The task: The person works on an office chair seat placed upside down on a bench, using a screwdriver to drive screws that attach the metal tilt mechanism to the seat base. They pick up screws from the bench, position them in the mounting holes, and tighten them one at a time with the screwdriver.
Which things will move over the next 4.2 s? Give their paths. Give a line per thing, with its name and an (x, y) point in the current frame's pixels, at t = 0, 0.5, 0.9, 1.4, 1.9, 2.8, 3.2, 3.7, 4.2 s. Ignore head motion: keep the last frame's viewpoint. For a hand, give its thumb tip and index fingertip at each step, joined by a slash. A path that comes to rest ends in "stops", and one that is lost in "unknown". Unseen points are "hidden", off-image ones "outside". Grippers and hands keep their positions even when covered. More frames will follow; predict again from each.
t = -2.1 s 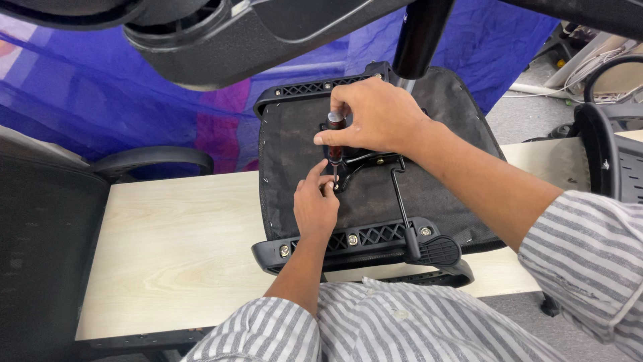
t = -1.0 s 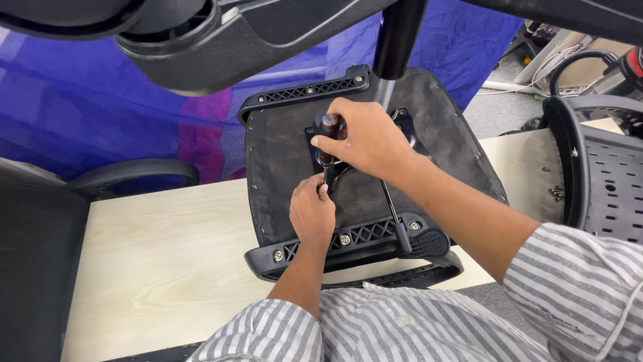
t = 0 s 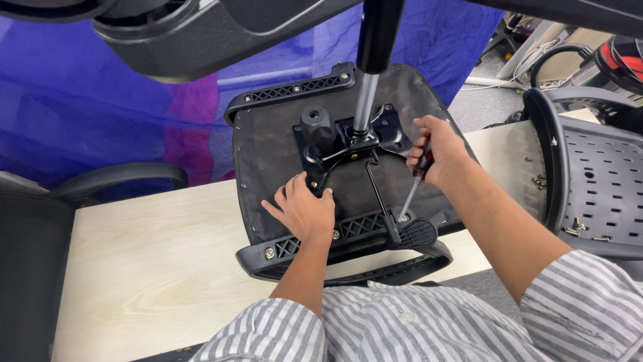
red and black screwdriver: (421, 169) (415, 168) (433, 175) (475, 164) (523, 193) (573, 205) (583, 206) (639, 202) (612, 205)
perforated black plastic chair: (598, 183) (598, 183) (598, 183) (598, 183) (598, 183) (609, 195) (610, 192) outside (630, 185)
left hand: (329, 194)/(303, 176) (333, 185)/(321, 183) (347, 164)/(334, 159) (448, 145)/(444, 132) (528, 178)/(527, 167) (547, 197)/(540, 190) (549, 198)/(544, 193) (571, 217)/(560, 205) (567, 208)/(556, 197)
right hand: (416, 119)/(425, 131) (409, 172)/(408, 175) (425, 177)/(427, 180) (472, 178)/(474, 184) (519, 206)/(523, 209) (548, 206)/(581, 206) (564, 210)/(578, 217) (620, 197)/(633, 196) (589, 204)/(611, 201)

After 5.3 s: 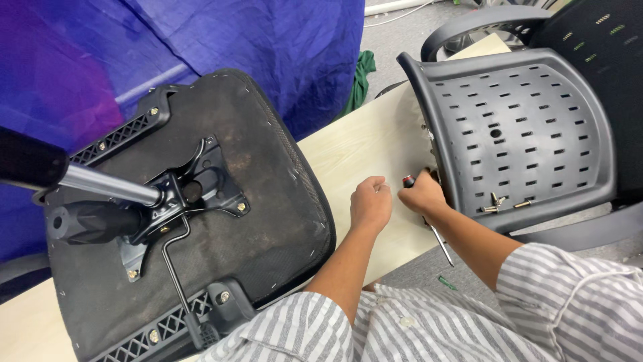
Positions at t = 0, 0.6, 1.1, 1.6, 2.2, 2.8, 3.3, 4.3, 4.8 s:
red and black screwdriver: (424, 213) (409, 168) (426, 204) (399, 204) (418, 219) (420, 182) (418, 176) (304, 191) (213, 178)
metal screw: hidden hidden hidden hidden (388, 150) (358, 197) (337, 195) (283, 190) hidden
left hand: (384, 184)/(381, 177) (380, 184)/(374, 176) (375, 178)/(369, 170) (371, 175)/(367, 166) (359, 196)/(360, 189) (363, 198)/(359, 193) (371, 182)/(367, 176) (273, 203)/(281, 194) (207, 215)/(216, 211)
right hand: (405, 193)/(417, 183) (406, 179)/(426, 160) (408, 178)/(429, 165) (380, 187)/(397, 161) (412, 196)/(413, 190) (403, 177)/(410, 170) (404, 162)/(410, 162) (259, 172)/(266, 165) (199, 197)/(210, 184)

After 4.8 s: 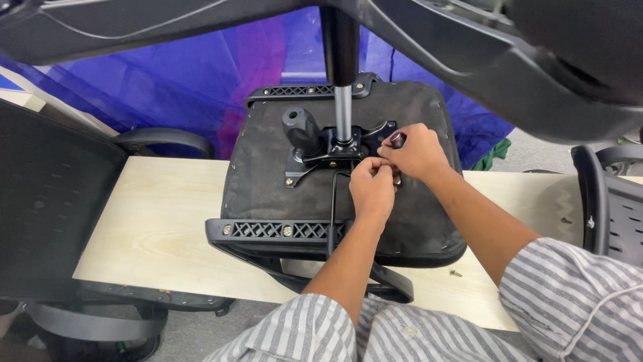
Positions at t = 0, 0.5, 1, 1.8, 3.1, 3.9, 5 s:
red and black screwdriver: (400, 142) (338, 161) (319, 164) (377, 175) (402, 160) (438, 170) hidden
left hand: (386, 165)/(394, 166) (287, 151)/(293, 154) (289, 190)/(283, 174) (285, 182)/(286, 179) (283, 170)/(281, 170) (367, 166)/(362, 154) (376, 185)/(367, 171)
right hand: (383, 150)/(392, 146) (307, 150)/(311, 146) (293, 149)/(303, 154) (367, 178)/(380, 175) (385, 166)/(397, 165) (403, 140)/(408, 140) (388, 104)/(386, 94)

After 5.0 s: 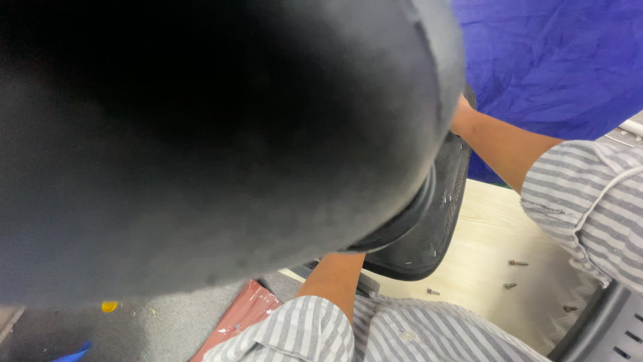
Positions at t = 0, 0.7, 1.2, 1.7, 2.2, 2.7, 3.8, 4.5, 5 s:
red and black screwdriver: hidden hidden (402, 102) (404, 107) (413, 111) (412, 92) (434, 68) stops
black wheeled star base: (221, 131) (221, 131) (221, 131) (221, 131) (221, 131) (253, 17) outside stops
metal screw: hidden hidden hidden hidden (393, 118) (393, 118) (416, 118) (419, 116) (421, 116)
left hand: (379, 188)/(374, 172) (377, 185)/(373, 168) (370, 192)/(371, 170) (371, 194)/(374, 168) (377, 143)/(364, 128) (319, 10)/(306, 33) (410, 134)/(399, 126) (422, 176)/(411, 134) (421, 177)/(411, 135)
right hand: (414, 110)/(415, 99) (401, 106)/(402, 93) (397, 117)/(398, 111) (398, 121)/(404, 113) (402, 122)/(412, 114) (401, 101)/(412, 104) (437, 39)/(446, 13) (433, 45)/(439, 17) (435, 47)/(441, 22)

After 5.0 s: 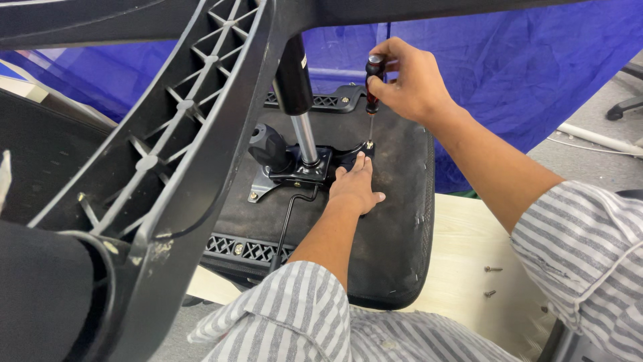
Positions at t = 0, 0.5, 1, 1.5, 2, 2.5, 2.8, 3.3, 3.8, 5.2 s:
right hand: (372, 80)/(374, 55) (374, 79)/(376, 53) (370, 80)/(374, 63) (372, 73)/(384, 57) (382, 76)/(381, 54) (386, 77)/(382, 53) (391, 74)/(383, 54) (393, 80)/(384, 57) (384, 70)/(378, 51) (372, 74)/(384, 56)

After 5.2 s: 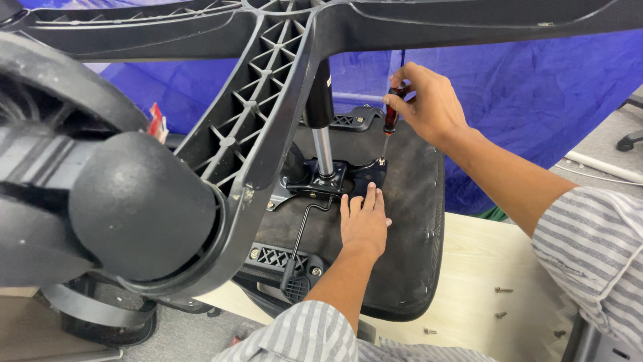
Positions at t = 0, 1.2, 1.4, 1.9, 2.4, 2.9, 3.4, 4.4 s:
red and black screwdriver: (391, 120) (388, 121) (388, 124) (390, 126) (391, 129) (425, 133) (517, 221) (434, 311)
right hand: (388, 101)/(399, 86) (393, 106)/(390, 86) (399, 107)/(393, 88) (394, 111)/(394, 91) (380, 119)/(396, 91) (427, 119)/(454, 92) (541, 185)/(550, 186) (420, 322)/(432, 320)

